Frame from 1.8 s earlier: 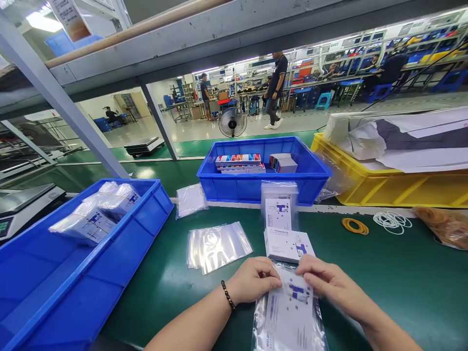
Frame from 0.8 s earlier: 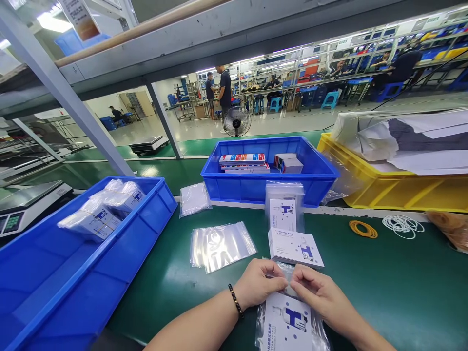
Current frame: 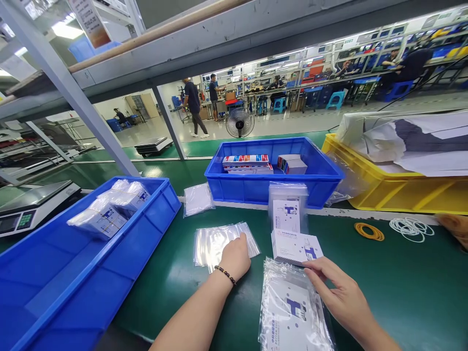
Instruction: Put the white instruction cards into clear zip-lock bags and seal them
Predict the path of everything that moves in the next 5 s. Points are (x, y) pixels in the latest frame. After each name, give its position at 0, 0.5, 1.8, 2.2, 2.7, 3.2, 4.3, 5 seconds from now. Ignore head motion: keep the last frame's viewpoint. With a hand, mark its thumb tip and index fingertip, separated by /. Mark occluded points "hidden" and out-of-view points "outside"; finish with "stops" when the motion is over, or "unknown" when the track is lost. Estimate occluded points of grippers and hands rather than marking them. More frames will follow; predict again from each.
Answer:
clear zip-lock bag: (231, 245) (268, 284) (278, 297) (292, 309) (294, 311) (293, 313) stops
white instruction card: (298, 246) (298, 246) (298, 246) (298, 246) (302, 244) (307, 247) (289, 323) (289, 321)
left hand: (241, 252)/(244, 243) (283, 285)/(286, 280) (278, 260)/(274, 276) (282, 289)/(282, 291) (286, 291)/(280, 290) (285, 287)/(285, 292) (288, 278)/(280, 279) (288, 278)/(285, 283)
right hand: (306, 269)/(301, 269) (294, 277)/(280, 257) (295, 280)/(286, 277) (303, 286)/(321, 304) (317, 254)/(316, 247) (333, 247)/(332, 241) (294, 282)/(293, 282) (294, 280)/(296, 288)

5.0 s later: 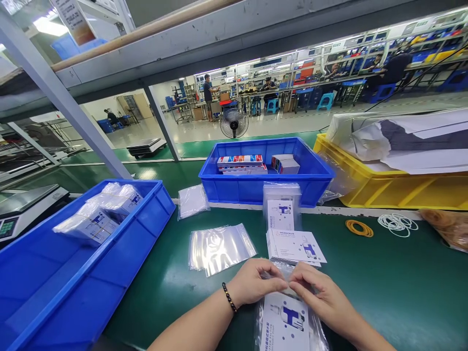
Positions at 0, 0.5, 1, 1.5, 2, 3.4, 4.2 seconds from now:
clear zip-lock bag: (227, 248) (227, 247) (274, 293) (268, 297) (267, 286) (289, 305) (288, 313)
white instruction card: (297, 246) (297, 246) (297, 246) (297, 246) (297, 246) (297, 246) (296, 287)
left hand: (283, 278)/(281, 283) (240, 252)/(242, 246) (271, 270)/(273, 268) (283, 261)/(277, 279) (288, 281)/(276, 292) (275, 284)/(274, 288) (284, 284)/(282, 288)
right hand: (289, 280)/(291, 288) (298, 269)/(294, 271) (285, 279)/(274, 261) (288, 283)/(269, 261) (290, 278)/(295, 297) (320, 247)/(326, 240) (312, 261)/(305, 262)

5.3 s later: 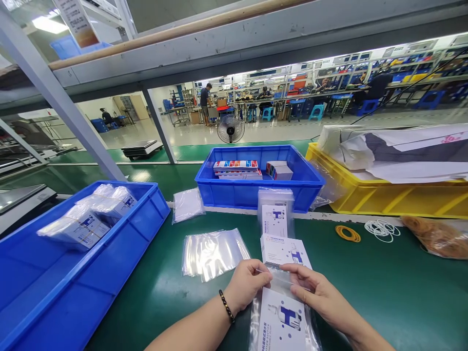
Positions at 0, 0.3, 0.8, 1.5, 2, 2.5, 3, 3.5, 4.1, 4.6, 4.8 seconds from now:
clear zip-lock bag: (222, 253) (222, 253) (222, 253) (225, 251) (266, 303) (255, 304) (257, 307) (281, 312) stops
white instruction card: (286, 252) (286, 252) (286, 252) (286, 252) (286, 252) (286, 252) (286, 252) (286, 252) (290, 247) (299, 244) (290, 254)
left hand: (275, 275)/(268, 279) (275, 278)/(271, 282) (262, 261)/(265, 268) (238, 254)/(244, 251) (273, 271)/(270, 283) (278, 282)/(271, 295) (272, 288)/(265, 296) (271, 285)/(273, 282) (266, 281)/(264, 288) (270, 287)/(270, 294) (273, 291)/(273, 295)
right hand: (287, 284)/(279, 274) (282, 279)/(291, 292) (285, 278)/(281, 281) (285, 280)/(278, 277) (286, 285)/(267, 266) (279, 281)/(286, 303) (283, 277)/(283, 280) (287, 284)/(293, 301) (300, 260)/(297, 258) (320, 247)/(320, 243) (317, 251)/(315, 248)

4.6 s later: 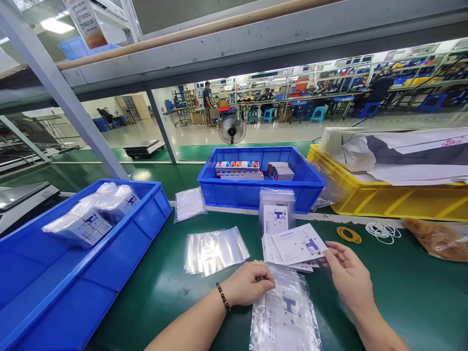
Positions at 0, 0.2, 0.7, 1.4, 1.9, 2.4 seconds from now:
white instruction card: (300, 244) (292, 254) (283, 327) (283, 322) (282, 317) (282, 318)
left hand: (271, 286)/(272, 293) (275, 289)/(275, 293) (282, 282)/(275, 286) (280, 277)/(269, 280) (276, 266)/(267, 275) (274, 271)/(266, 275)
right hand: (321, 248)/(322, 244) (318, 251)/(317, 248) (288, 296)/(287, 308) (283, 281)/(294, 294) (284, 276)/(298, 293) (284, 273)/(290, 287)

